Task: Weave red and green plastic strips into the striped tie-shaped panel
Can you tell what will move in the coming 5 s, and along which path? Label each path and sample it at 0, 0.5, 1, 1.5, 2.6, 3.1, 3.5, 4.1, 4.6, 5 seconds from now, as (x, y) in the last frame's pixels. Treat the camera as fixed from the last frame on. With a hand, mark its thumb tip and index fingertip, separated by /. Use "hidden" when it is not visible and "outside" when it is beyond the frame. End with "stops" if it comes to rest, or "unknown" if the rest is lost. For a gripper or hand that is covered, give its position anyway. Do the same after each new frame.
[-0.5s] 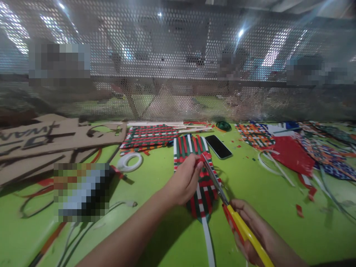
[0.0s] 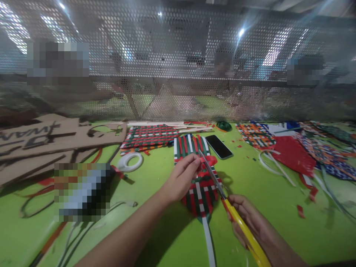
scissors with red and yellow handles: (225, 207) (222, 205) (244, 192) (283, 186) (282, 180) stops
long red plastic strip: (209, 161) (207, 160) (216, 161) (216, 161) (216, 161) (216, 161) (216, 161) (216, 161) (216, 161) (212, 160)
short red plastic strip: hidden hidden (179, 146) (189, 155) (201, 148) (198, 147) (199, 148) (244, 136) (265, 142) (272, 151)
left hand: (200, 159)/(200, 171) (202, 161)/(201, 172) (183, 147)/(183, 156) (185, 147)/(192, 148) (175, 143)/(179, 142) (174, 139)/(175, 139) (169, 142)/(171, 142) (174, 143)/(180, 146) (179, 145)/(181, 150) (184, 147)/(183, 152)

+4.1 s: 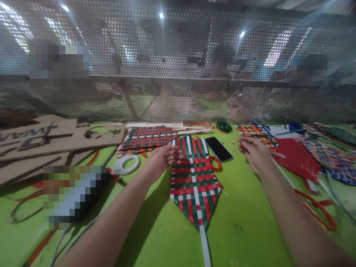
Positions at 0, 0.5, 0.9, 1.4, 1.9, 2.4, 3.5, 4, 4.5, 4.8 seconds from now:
long red plastic strip: (215, 164) (215, 164) (212, 163) (200, 167) (200, 178) (198, 150) (193, 150) (190, 150) (191, 150) (200, 154)
short red plastic strip: (245, 139) (267, 145) (275, 155) hidden hidden hidden hidden hidden hidden hidden
left hand: (172, 145)/(178, 149) (177, 147)/(179, 153) (181, 150)/(181, 155) (198, 170)/(199, 163) (201, 173)/(202, 169) (176, 153)/(179, 150) (161, 151)/(156, 155) (157, 151)/(153, 155) unknown
right hand: (241, 142)/(242, 140) (249, 148)/(249, 139) (215, 170)/(213, 167) (209, 167)/(204, 169) (206, 172)/(202, 174) (224, 152)/(223, 157) (227, 147)/(228, 150) (222, 145)/(227, 147) (224, 146)/(226, 147) (223, 147)/(225, 157)

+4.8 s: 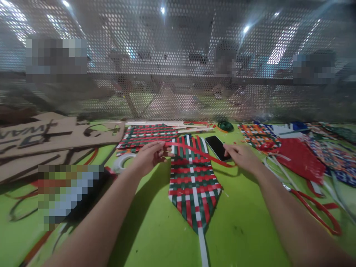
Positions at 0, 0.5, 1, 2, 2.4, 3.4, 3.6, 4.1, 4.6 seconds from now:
striped tie-shaped woven panel: (194, 182) (194, 182) (195, 186) (193, 197) (193, 197) (192, 199) (192, 200) (191, 200) (190, 201)
long red plastic strip: (200, 154) (209, 168) (227, 169) (221, 179) (220, 178) (220, 178) (219, 179) (218, 180) (216, 179)
left hand: (167, 145)/(166, 146) (199, 168)/(202, 163) (207, 196)/(207, 174) (195, 153)/(197, 153) (201, 160)/(200, 155) (200, 164)/(202, 161) (200, 164)/(204, 161) (199, 163)/(199, 161) (192, 157)/(191, 153)
right hand: (223, 147)/(226, 157) (211, 164)/(213, 173) (217, 159)/(216, 161) (213, 165)/(209, 167) (212, 165)/(209, 167) (212, 162)/(208, 162) (212, 161)/(208, 161) (208, 162)/(205, 162) (205, 164)/(199, 166)

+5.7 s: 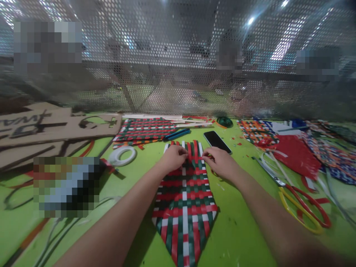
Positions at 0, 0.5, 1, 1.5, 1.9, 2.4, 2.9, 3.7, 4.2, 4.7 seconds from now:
long red plastic strip: (199, 159) (192, 159) (187, 161) (186, 160) stops
left hand: (187, 157)/(189, 158) (180, 156)/(182, 156) (174, 157)/(176, 156) (177, 158)/(178, 156) (176, 156)/(178, 155) (179, 154)/(178, 158) (179, 154)/(178, 159) (180, 156)/(176, 159) (175, 161)/(180, 157) (177, 160)/(176, 156)
right hand: (204, 158)/(203, 159) (197, 167)/(186, 160) (194, 167)/(183, 162) (195, 163)/(185, 159) (194, 165)/(184, 161) (196, 165)/(184, 164) (195, 168)/(182, 162) (191, 169)/(182, 162) (194, 168)/(182, 163) (195, 163)/(187, 158)

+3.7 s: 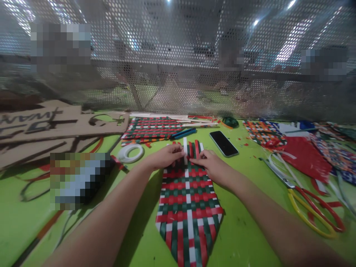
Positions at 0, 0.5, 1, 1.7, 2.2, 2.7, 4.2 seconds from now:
long red plastic strip: (190, 161) (190, 160) (191, 160) (186, 159) (183, 162) stops
left hand: (188, 155)/(183, 157) (182, 160)/(187, 156) (184, 158)/(183, 155) (181, 160)/(181, 159) (178, 151)/(175, 156) (173, 159)/(177, 160) (174, 161)/(173, 164)
right hand: (198, 168)/(189, 161) (200, 167)/(189, 161) (202, 162)/(194, 157) (194, 168)/(188, 158) (186, 174)/(184, 164) stops

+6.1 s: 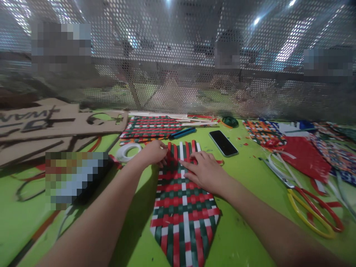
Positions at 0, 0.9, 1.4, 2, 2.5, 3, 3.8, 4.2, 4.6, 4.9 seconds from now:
striped tie-shaped woven panel: (184, 197) (184, 198) (186, 197) (188, 197) (188, 195) (188, 197) (188, 197) (188, 197) (192, 191) (192, 191)
long red plastic strip: (181, 162) (181, 162) (180, 161) (183, 157) (186, 154) (186, 160) (185, 164) (184, 165) (188, 158) (188, 158)
left hand: (170, 154)/(170, 155) (169, 161)/(169, 161) (161, 161)/(160, 161) (160, 157)/(158, 157) (164, 159)/(166, 160) (162, 162)/(160, 164) (171, 174)/(169, 166) (168, 194)/(170, 170) (176, 181)/(176, 160) (174, 189)/(175, 162)
right hand: (185, 174)/(180, 162) (186, 174)/(181, 162) (187, 174)/(182, 162) (194, 173)/(194, 156) (214, 156)/(210, 152) (217, 157)/(209, 160) (199, 169)/(198, 165) (201, 191)/(197, 168) (203, 175)/(201, 159) (203, 175)/(200, 160)

